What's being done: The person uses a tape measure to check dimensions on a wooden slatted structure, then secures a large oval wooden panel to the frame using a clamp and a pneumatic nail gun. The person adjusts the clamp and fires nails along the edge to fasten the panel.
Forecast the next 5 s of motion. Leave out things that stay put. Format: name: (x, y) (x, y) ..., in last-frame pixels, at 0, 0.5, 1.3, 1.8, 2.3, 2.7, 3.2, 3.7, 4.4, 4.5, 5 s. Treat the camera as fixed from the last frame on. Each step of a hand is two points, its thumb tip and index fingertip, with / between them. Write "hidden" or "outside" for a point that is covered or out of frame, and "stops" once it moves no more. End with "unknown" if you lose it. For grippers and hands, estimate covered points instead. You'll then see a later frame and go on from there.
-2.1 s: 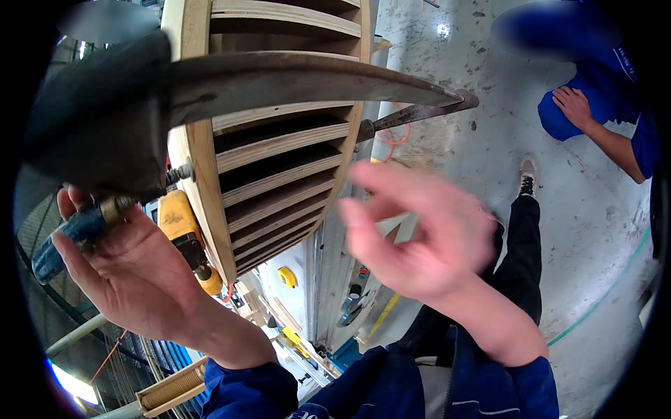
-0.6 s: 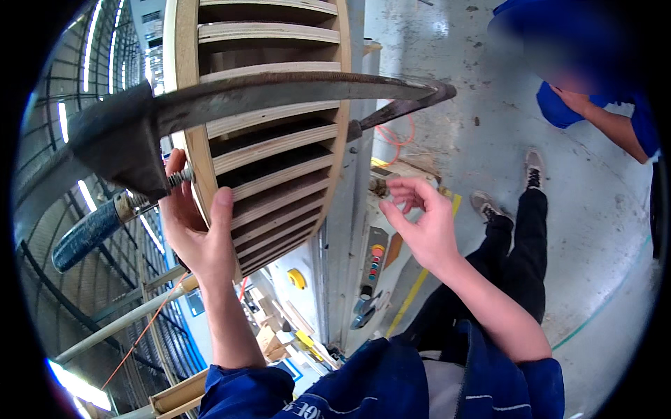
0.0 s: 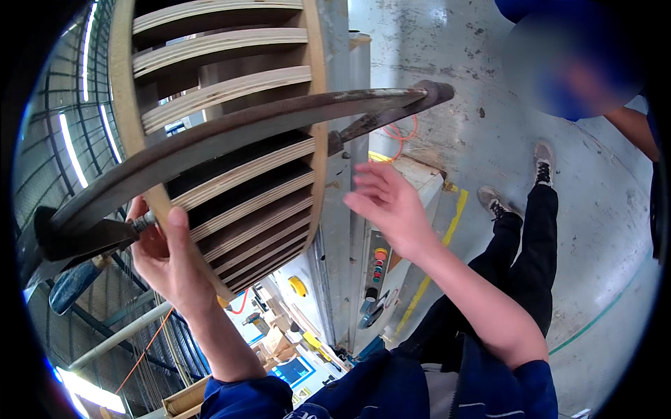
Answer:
steel bar clamp with blue handle: (79, 215) (84, 214) (50, 251) (34, 251) (54, 274) hidden hidden hidden (57, 171) (69, 140) (117, 106)
left hand: (172, 209)/(143, 190) (170, 223)/(149, 192) (62, 248)/(74, 231) (57, 226)/(81, 247) (81, 260)/(85, 243) (518, 257)/(521, 250) (564, 264)/(568, 263) (594, 258)/(598, 261) (544, 284)/(548, 279) (520, 292)/(524, 287) (247, 314)/(251, 285)
right hand: (347, 196)/(358, 168) (320, 141)/(322, 137) (64, 243)/(51, 196) (68, 186)/(69, 169) (46, 145)/(61, 123) unknown

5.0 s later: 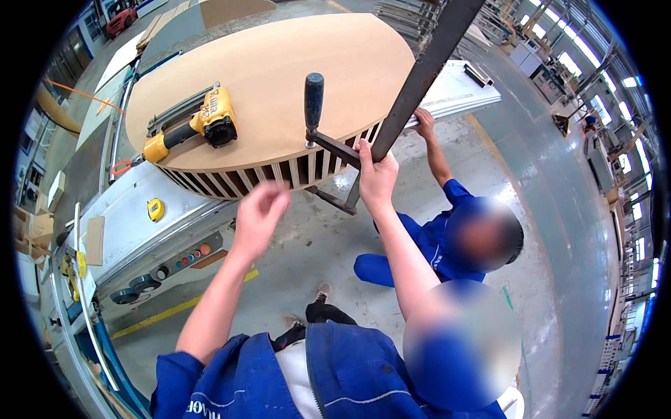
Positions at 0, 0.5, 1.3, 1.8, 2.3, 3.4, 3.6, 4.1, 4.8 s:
steel bar clamp with blue handle: (369, 162) (369, 163) (373, 163) (369, 164) (376, 174) stops
yellow pneumatic nail gun: (197, 124) (197, 124) (197, 124) (197, 124) (197, 124) (206, 88) (234, 93) (266, 89) (266, 87)
left hand: (283, 199)/(283, 192) (323, 86)/(314, 102) (335, 100)/(324, 114) (328, 91)/(317, 110) (249, 128)/(246, 91) (209, 100)/(207, 99) (237, 101)/(233, 100) (270, 94)/(262, 97) (266, 95)/(262, 95)
right hand: (361, 142)/(359, 148) (355, 146)/(356, 156) (359, 155)/(362, 162) (353, 158)/(359, 159) (375, 155)/(369, 171) (371, 151)/(367, 163) (371, 153)/(367, 165) (376, 152)/(371, 168) (372, 150)/(371, 169)

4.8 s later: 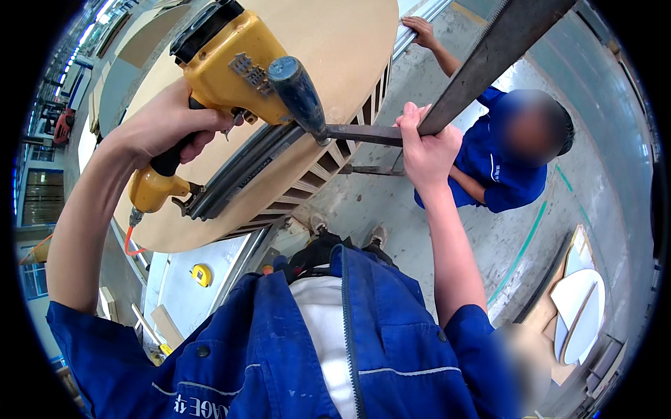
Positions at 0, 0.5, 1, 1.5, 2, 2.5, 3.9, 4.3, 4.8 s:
steel bar clamp with blue handle: (421, 132) (425, 133) (418, 135) (423, 134) (446, 136) (446, 139) (424, 139) (434, 138) (438, 138)
yellow pneumatic nail gun: (220, 110) (227, 112) (223, 105) (224, 107) (196, 112) (203, 117) (120, 121) (196, 118) (223, 124)
left hand: (227, 122)/(223, 120) (228, 127)/(229, 124) (228, 129)/(227, 127) (232, 130)/(229, 129) (210, 116)/(203, 127) (211, 119)/(204, 124) (123, 127)/(121, 129) (201, 134)/(197, 134) (231, 131)/(223, 137)
right hand: (404, 106)/(413, 129) (412, 106)/(415, 132) (402, 111)/(410, 124) (407, 107)/(410, 123) (428, 106)/(422, 124) (429, 106)/(424, 127) (412, 111)/(407, 127) (421, 109)/(419, 131) (424, 107)/(423, 134)

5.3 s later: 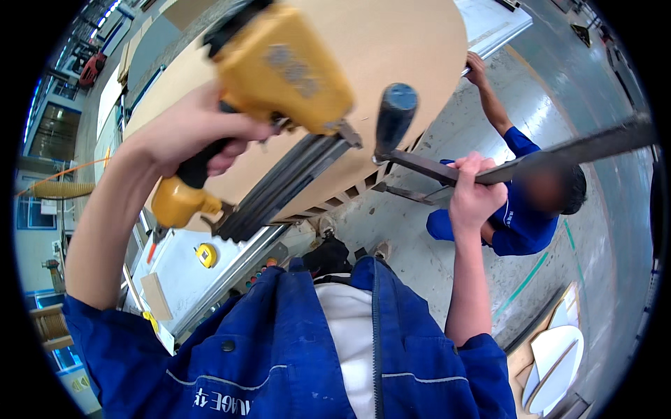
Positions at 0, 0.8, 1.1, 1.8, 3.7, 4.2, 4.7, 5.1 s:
yellow pneumatic nail gun: (262, 115) (142, 274) (160, 308) (180, 306) (174, 305) (175, 305) (176, 305) (150, 311)
left hand: (264, 133)/(260, 128) (157, 312)/(152, 291) (171, 320)/(159, 301) (186, 312)/(184, 309) (182, 306)/(183, 308) (181, 305)/(184, 308) (183, 307)/(182, 307) (143, 327)/(154, 314)
right hand: (469, 152)/(463, 170) (471, 148)/(463, 160) (477, 141)/(470, 149) (374, 292)/(382, 284) (397, 288)/(401, 284) (395, 290)/(399, 286) (396, 294)/(400, 291) (400, 293)/(403, 290)

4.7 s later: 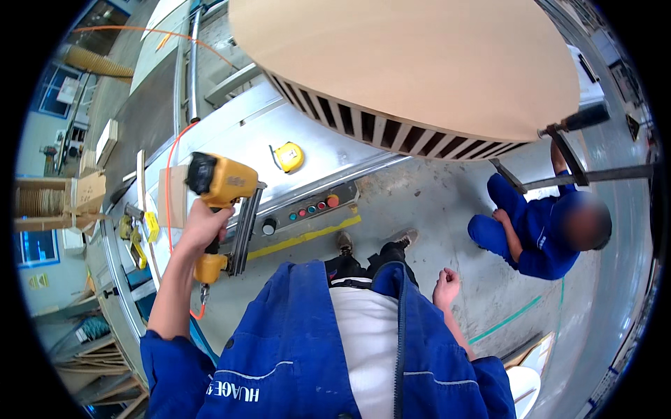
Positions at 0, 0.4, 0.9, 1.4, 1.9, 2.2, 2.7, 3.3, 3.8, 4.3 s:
yellow pneumatic nail gun: (222, 204) (211, 187) (406, 70) (538, 80) hidden hidden hidden (553, 74) (559, 85) (562, 89)
left hand: (232, 210)/(229, 210) (187, 209)/(211, 196) (410, 98)/(383, 81) (549, 94)/(533, 87) unknown
right hand: (444, 272)/(446, 271) (444, 273)/(445, 273) (564, 200)/(567, 193) (594, 155)/(586, 157) (597, 156)/(590, 162) (599, 157)/(591, 159) (599, 157)/(595, 166) (596, 158)/(589, 161) (596, 162)/(595, 170) (599, 162)/(590, 170)

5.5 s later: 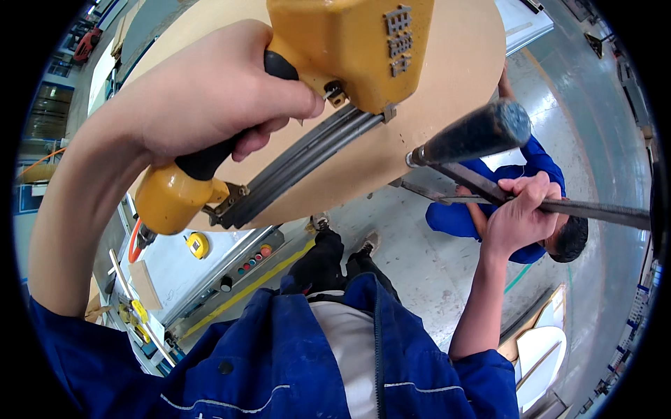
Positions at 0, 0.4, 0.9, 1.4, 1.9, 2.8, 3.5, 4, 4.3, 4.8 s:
steel bar clamp with blue handle: (519, 201) (516, 206) (514, 202) (503, 201) stops
yellow pneumatic nail gun: (309, 89) (333, 87) (287, 87) (268, 182) (250, 198) (222, 196) (204, 162) (118, 130) (86, 150) hidden
left hand: (321, 107)/(296, 93) (323, 116)/(308, 94) (262, 156)/(259, 134) (277, 232)/(253, 175) (202, 280)/(188, 243) (169, 224)/(168, 196) (180, 190)/(177, 155) (117, 163)/(111, 133) (94, 178)/(88, 148) (24, 208)/(28, 168)
right hand: (545, 177)/(522, 192) (548, 181)/(526, 199) (530, 174)/(528, 180) (275, 217)/(260, 193) (279, 168)/(273, 185) (259, 179)/(252, 169) (214, 149)/(214, 146) (111, 113)/(119, 114) (75, 134)/(88, 126) unknown

